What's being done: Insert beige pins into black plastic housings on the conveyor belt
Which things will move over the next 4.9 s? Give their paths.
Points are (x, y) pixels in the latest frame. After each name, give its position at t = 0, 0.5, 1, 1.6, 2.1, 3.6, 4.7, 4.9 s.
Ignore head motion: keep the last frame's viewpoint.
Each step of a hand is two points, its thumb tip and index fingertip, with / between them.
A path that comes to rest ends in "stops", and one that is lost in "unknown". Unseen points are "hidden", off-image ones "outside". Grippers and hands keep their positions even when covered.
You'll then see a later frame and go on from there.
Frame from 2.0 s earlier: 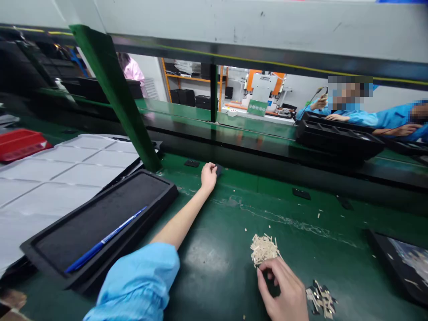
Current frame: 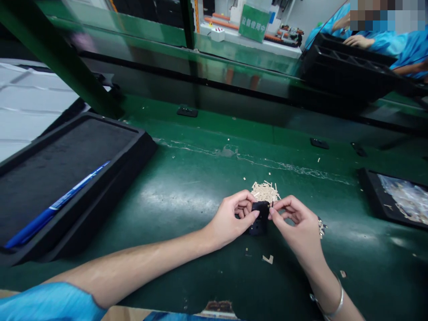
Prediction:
black plastic housing: (259, 218) (258, 218) (255, 218) (262, 219) (262, 221) (258, 209) (254, 209) (254, 209)
left hand: (261, 213)/(257, 211) (262, 213)/(257, 210) (263, 213)/(257, 210) (262, 208)/(255, 208) (263, 210)/(256, 210) (267, 224)/(266, 193) (258, 216)/(264, 195) (254, 215)/(266, 198)
right hand: (271, 208)/(273, 211) (270, 208)/(274, 211) (269, 207)/(273, 210) (274, 205)/(272, 209) (272, 208)/(274, 212) (267, 211)/(270, 213) (265, 218)/(270, 217) (262, 221)/(269, 218)

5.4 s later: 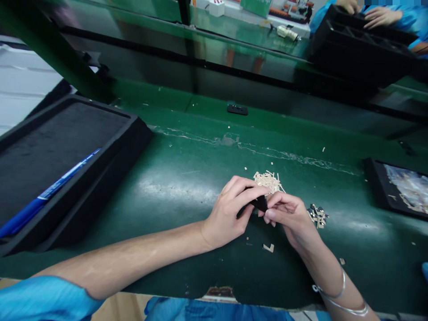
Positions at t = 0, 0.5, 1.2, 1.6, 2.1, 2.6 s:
black plastic housing: (257, 202) (258, 206) (254, 191) (258, 189) (294, 119) (291, 120)
left hand: (250, 202)/(272, 192) (257, 208)/(274, 190) (266, 203)/(262, 176) (265, 199)/(263, 167) (268, 201)/(267, 174) (259, 189)/(259, 180)
right hand: (263, 212)/(267, 211) (275, 199)/(272, 211) (273, 196)/(273, 203) (265, 195)/(263, 197) (311, 123)/(314, 129) (293, 184)/(291, 180)

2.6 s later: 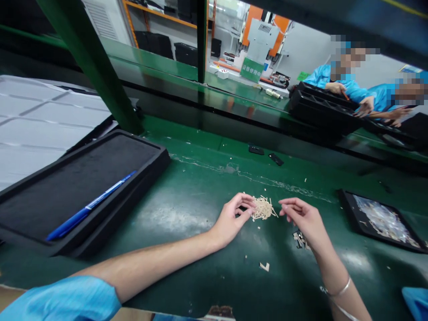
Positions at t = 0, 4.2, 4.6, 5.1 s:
left hand: (255, 209)/(255, 202) (254, 224)/(257, 227) (254, 225)/(255, 228) (254, 226)/(256, 223)

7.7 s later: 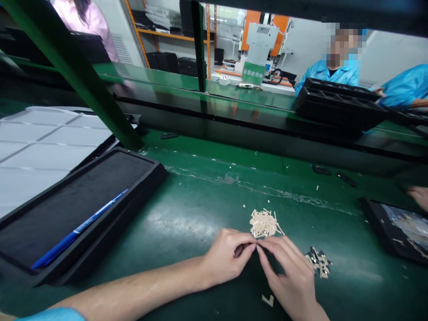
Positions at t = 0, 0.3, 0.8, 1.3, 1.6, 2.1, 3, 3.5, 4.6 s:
right hand: (265, 251)/(258, 247) (266, 247)/(261, 252) (264, 245)/(261, 252) (263, 245)/(260, 252) (262, 245)/(260, 253) (264, 246)/(261, 248) (264, 246)/(261, 252) (263, 247)/(258, 248) (281, 229)/(278, 229)

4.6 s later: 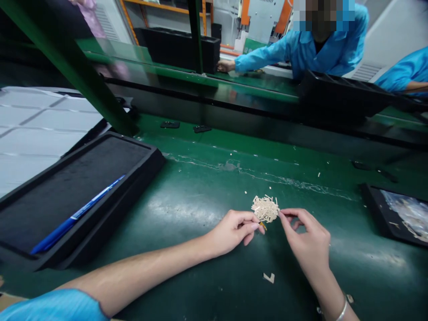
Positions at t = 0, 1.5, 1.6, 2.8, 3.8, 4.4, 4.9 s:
black plastic housing: (202, 128) (202, 128) (202, 128) (202, 128) (202, 128) (240, 135) (240, 136)
small black adhesive part: (262, 226) (253, 242) (252, 241) (262, 226) (262, 226) (261, 233) (262, 232)
left hand: (261, 224)/(266, 234) (260, 240)/(244, 243) (262, 243)/(243, 245) (263, 233)/(257, 225) (265, 232)/(258, 220) (238, 141)/(236, 130) (238, 139)/(237, 136)
right hand: (283, 213)/(281, 214) (263, 243)/(257, 245) (262, 245)/(256, 247) (265, 227)/(265, 225) (267, 228)/(267, 231) (267, 236)/(265, 240) (267, 237)/(265, 239)

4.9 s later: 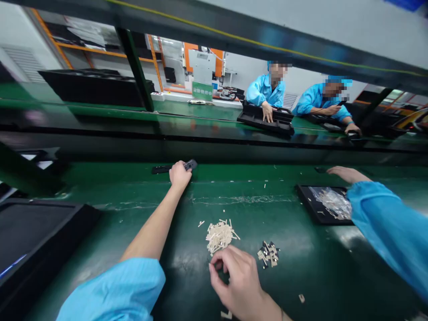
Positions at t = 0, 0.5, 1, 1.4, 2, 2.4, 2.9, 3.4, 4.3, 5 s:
black plastic housing: (189, 166) (190, 258) (175, 278) (174, 276) (170, 275) (165, 278) (168, 281) (174, 275) (170, 271) (166, 268)
small black adhesive part: (210, 262) (221, 247) (218, 248) (216, 252) (216, 251) (216, 250) hidden hidden hidden hidden
left hand: (190, 168)/(188, 165) (204, 240)/(200, 234) (212, 259)/(201, 258) (212, 261)/(204, 261) (212, 260)/(205, 256) (211, 263)/(205, 257) (210, 264)/(206, 255) (208, 264)/(212, 236) (205, 265)/(214, 243) (205, 263)/(210, 235)
right hand: (215, 265)/(213, 269) (221, 246)/(223, 250) (217, 245)/(222, 250) (215, 250)/(221, 253) (213, 248)/(220, 252) (214, 247)/(220, 251) (213, 255)/(219, 254) (214, 257)/(220, 255) (210, 262)/(217, 264) (216, 244)/(218, 253)

